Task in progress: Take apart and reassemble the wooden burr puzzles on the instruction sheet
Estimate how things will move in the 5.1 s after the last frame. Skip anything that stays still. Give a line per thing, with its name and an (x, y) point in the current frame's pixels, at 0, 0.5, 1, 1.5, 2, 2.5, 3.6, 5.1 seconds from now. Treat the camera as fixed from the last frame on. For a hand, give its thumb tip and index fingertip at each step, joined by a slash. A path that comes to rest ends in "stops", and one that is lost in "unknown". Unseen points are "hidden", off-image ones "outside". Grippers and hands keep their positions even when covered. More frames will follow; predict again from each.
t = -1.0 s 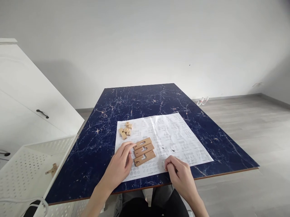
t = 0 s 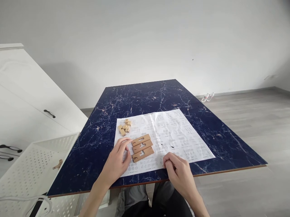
slotted wooden plank marked 2: (141, 139) (141, 139) (141, 139) (141, 139) (141, 139) (141, 141) (139, 131) (141, 130)
slotted wooden plank marked 3: (143, 154) (143, 154) (143, 154) (143, 154) (143, 154) (145, 155) (149, 144) (147, 138)
left hand: (129, 151)/(133, 142) (129, 151)/(133, 142) (129, 156)/(133, 143) (130, 153)/(132, 141) (130, 153)/(133, 144) (137, 144)/(136, 138) (138, 134)/(142, 130) (139, 136)/(143, 124)
right hand: (168, 160)/(166, 170) (168, 160)/(166, 169) (168, 160)/(166, 170) (168, 161)/(166, 171) (167, 161)/(165, 171) (155, 160)/(152, 158) (153, 150)/(149, 149) (146, 141)/(145, 134)

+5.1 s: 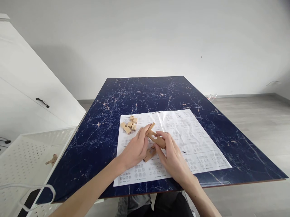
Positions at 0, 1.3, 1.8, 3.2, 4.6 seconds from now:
slotted wooden plank marked 2: (150, 129) (154, 133) (147, 128) (150, 138) (156, 140)
slotted wooden plank marked 1: (150, 154) (150, 154) (150, 154) (170, 132) (154, 150)
slotted wooden plank marked 3: (157, 139) (152, 134) (148, 130) (154, 134) (160, 141)
left hand: (149, 137)/(152, 123) (153, 142)/(158, 126) (147, 133)/(152, 123) (154, 139)/(156, 132) (155, 151)/(158, 126)
right hand: (157, 144)/(155, 135) (155, 143)/(155, 140) (158, 146)/(159, 137) (173, 133)/(171, 142) (166, 139)/(163, 137)

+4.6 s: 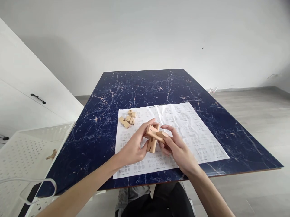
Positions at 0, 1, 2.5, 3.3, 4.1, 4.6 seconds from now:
slotted wooden plank marked 2: (154, 134) (157, 130) (159, 130) (159, 130) (149, 133) (148, 132)
slotted wooden plank marked 1: (152, 143) (157, 142) (159, 142) (158, 141) (155, 143) (154, 141)
slotted wooden plank marked 3: (159, 135) (162, 131) (164, 132) (164, 132) (159, 133) (159, 132)
left hand: (153, 144)/(156, 119) (155, 135)/(160, 121) (155, 138)/(165, 125) (154, 137)/(165, 125) (156, 144)/(158, 123) (160, 155)/(155, 119)
right hand: (164, 132)/(161, 130) (165, 130)/(161, 132) (166, 132)/(162, 135) (164, 130)/(162, 135) (158, 133)/(156, 136) (159, 134)/(160, 140)

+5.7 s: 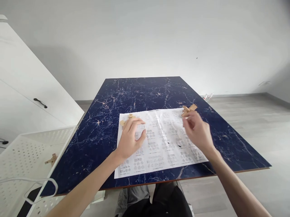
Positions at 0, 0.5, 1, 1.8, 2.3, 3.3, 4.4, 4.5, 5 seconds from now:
pale notched wooden block: (122, 124) (122, 124) (138, 120) (135, 118) (133, 117) (136, 120) (140, 124) (140, 125) (134, 109)
pale notched wooden block marked 1: (133, 123) (133, 123) (137, 120) (138, 122) (137, 123) (138, 124) (145, 127) stops
pale notched wooden block marked 3: (131, 116) (131, 116) (137, 116) (141, 116) (141, 117) (143, 123) (149, 126) (149, 126) (161, 112)
left hand: (145, 130)/(145, 125) (139, 127)/(129, 113) (141, 127)/(136, 112) (144, 135)/(142, 113) (138, 135)/(136, 112) (144, 134)/(142, 116) (147, 137)/(145, 118) (147, 137)/(145, 118) (135, 113)/(135, 107)
right hand: (183, 119)/(185, 118) (154, 117)/(153, 120) (154, 118)/(152, 120) (152, 119)/(150, 121) (152, 119)/(151, 122) (152, 120)/(150, 122) (148, 134)/(146, 121) (149, 134)/(147, 121) (162, 109)/(158, 114)

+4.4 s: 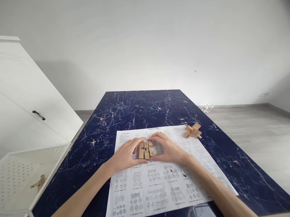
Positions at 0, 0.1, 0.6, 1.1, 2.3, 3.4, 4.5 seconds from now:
pale notched wooden block: (141, 151) (141, 151) (135, 133) (135, 134) (142, 153) (140, 152) hidden
pale notched wooden block marked 1: (147, 151) (147, 152) (147, 154) (147, 154) (147, 154) (146, 137) (147, 155)
pale notched wooden block marked 3: (151, 149) (151, 150) (164, 134) (160, 128) (155, 134) (156, 130) (146, 151)
left hand: (149, 164)/(147, 139) (149, 165)/(146, 139) (135, 136)/(136, 126) (136, 138)/(140, 130) (140, 145)/(142, 145) (142, 140)/(143, 140) (145, 143)/(144, 143)
right hand: (150, 159)/(148, 142) (151, 160)/(149, 143) (165, 132)/(161, 136) (165, 127)/(164, 135) (160, 132)/(156, 135) (163, 129)/(158, 132) (150, 153)/(151, 150)

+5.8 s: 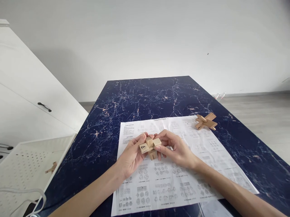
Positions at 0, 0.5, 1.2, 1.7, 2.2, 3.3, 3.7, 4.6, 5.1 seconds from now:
pale notched wooden block: (145, 146) (145, 146) (145, 146) (145, 146) (145, 146) (145, 146) (145, 146) (145, 146) (152, 144)
pale notched wooden block marked 1: (152, 151) (155, 143) (156, 147) (155, 144) (154, 145) (156, 149) (156, 150) (137, 129) (138, 129)
pale notched wooden block marked 3: (150, 145) (154, 135) (154, 139) (154, 140) (154, 141) (154, 142) (155, 143) (138, 126) (139, 126)
left hand: (147, 133)/(149, 137) (152, 135)/(153, 130) (158, 143)/(155, 132) (166, 154)/(158, 138) (165, 154)/(158, 142) (166, 162)/(157, 141) (166, 162)/(158, 142) (144, 130)/(143, 126) (146, 129)/(144, 125)
right hand: (154, 147)/(156, 144) (158, 138)/(160, 138) (158, 137)/(161, 142) (158, 138)/(163, 147) (159, 142)/(164, 147) (159, 146)/(161, 148) (159, 147)/(162, 149) (155, 147)/(158, 143) (155, 143)/(155, 143)

